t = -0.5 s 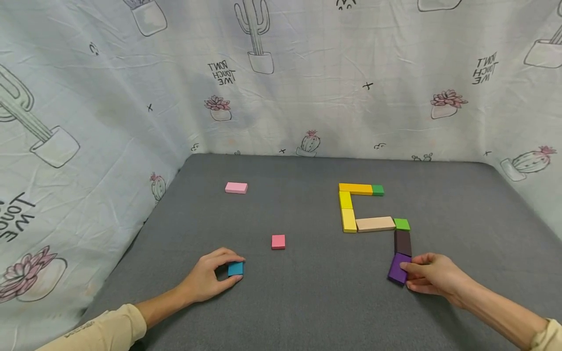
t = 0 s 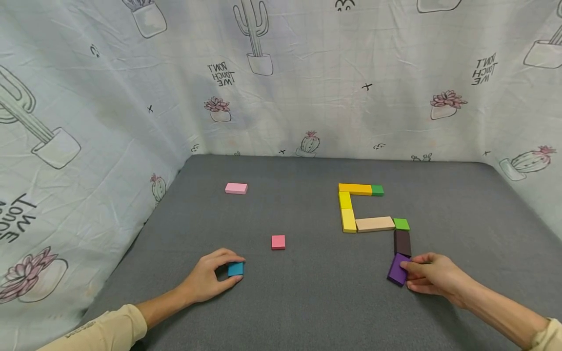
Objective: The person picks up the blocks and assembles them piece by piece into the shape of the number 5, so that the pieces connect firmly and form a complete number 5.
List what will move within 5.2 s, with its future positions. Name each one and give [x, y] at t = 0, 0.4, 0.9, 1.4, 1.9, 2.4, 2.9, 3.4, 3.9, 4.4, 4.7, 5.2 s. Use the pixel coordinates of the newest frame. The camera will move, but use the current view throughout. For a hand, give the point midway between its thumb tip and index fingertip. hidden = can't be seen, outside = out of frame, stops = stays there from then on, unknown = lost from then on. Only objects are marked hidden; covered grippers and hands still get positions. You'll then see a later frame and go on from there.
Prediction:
right hand: [408, 267] [412, 257] [387, 222] [346, 193] [319, 182] [296, 177] [274, 181] [258, 185] [244, 186] [237, 184] [233, 185] [230, 187]

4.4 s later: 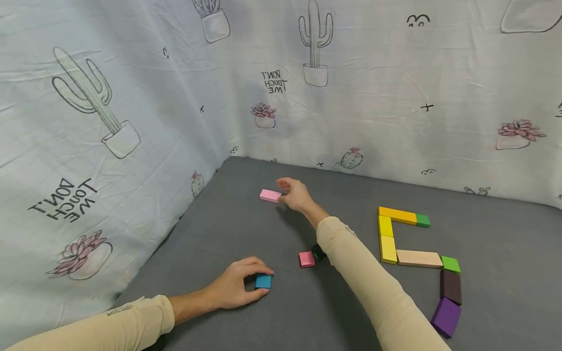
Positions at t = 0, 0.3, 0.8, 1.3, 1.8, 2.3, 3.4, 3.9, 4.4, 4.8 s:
light pink rectangular block: [270, 196] [270, 196] [268, 195] [269, 200] [283, 194] [317, 195] [369, 247] [379, 281] [398, 304] [410, 321]
right hand: [274, 191] [270, 192] [267, 193] [268, 201] [281, 196] [313, 197] [363, 252] [371, 285] [390, 309] [403, 328]

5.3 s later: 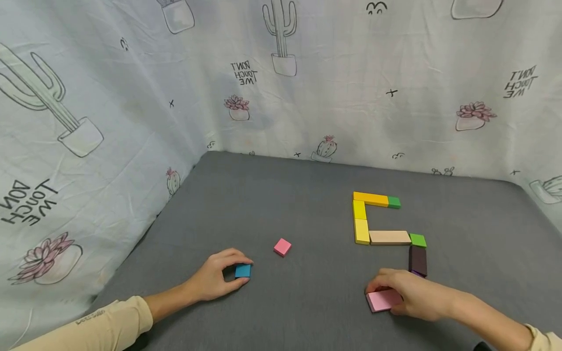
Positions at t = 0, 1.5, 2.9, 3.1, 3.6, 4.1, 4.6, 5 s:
small pink square block: [282, 247] [282, 247] [285, 248] [286, 248] [307, 244] [336, 249] [353, 269] [357, 280]
right hand: [376, 306] [315, 238] [278, 254] [279, 253] [299, 247] [328, 253] [346, 275] [351, 286]

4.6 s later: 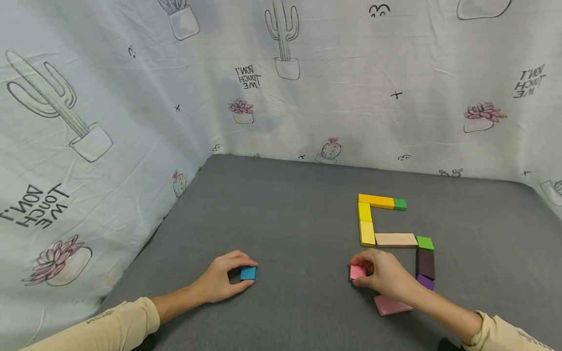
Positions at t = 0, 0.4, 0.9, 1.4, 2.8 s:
small pink square block: [357, 272] [362, 283] [366, 294] stops
small blue square block: [248, 273] [250, 271] [272, 269] [321, 278] hidden
left hand: [251, 277] [254, 274] [277, 273] [326, 283] unknown
right hand: [350, 278] [355, 289] [358, 299] [358, 288] unknown

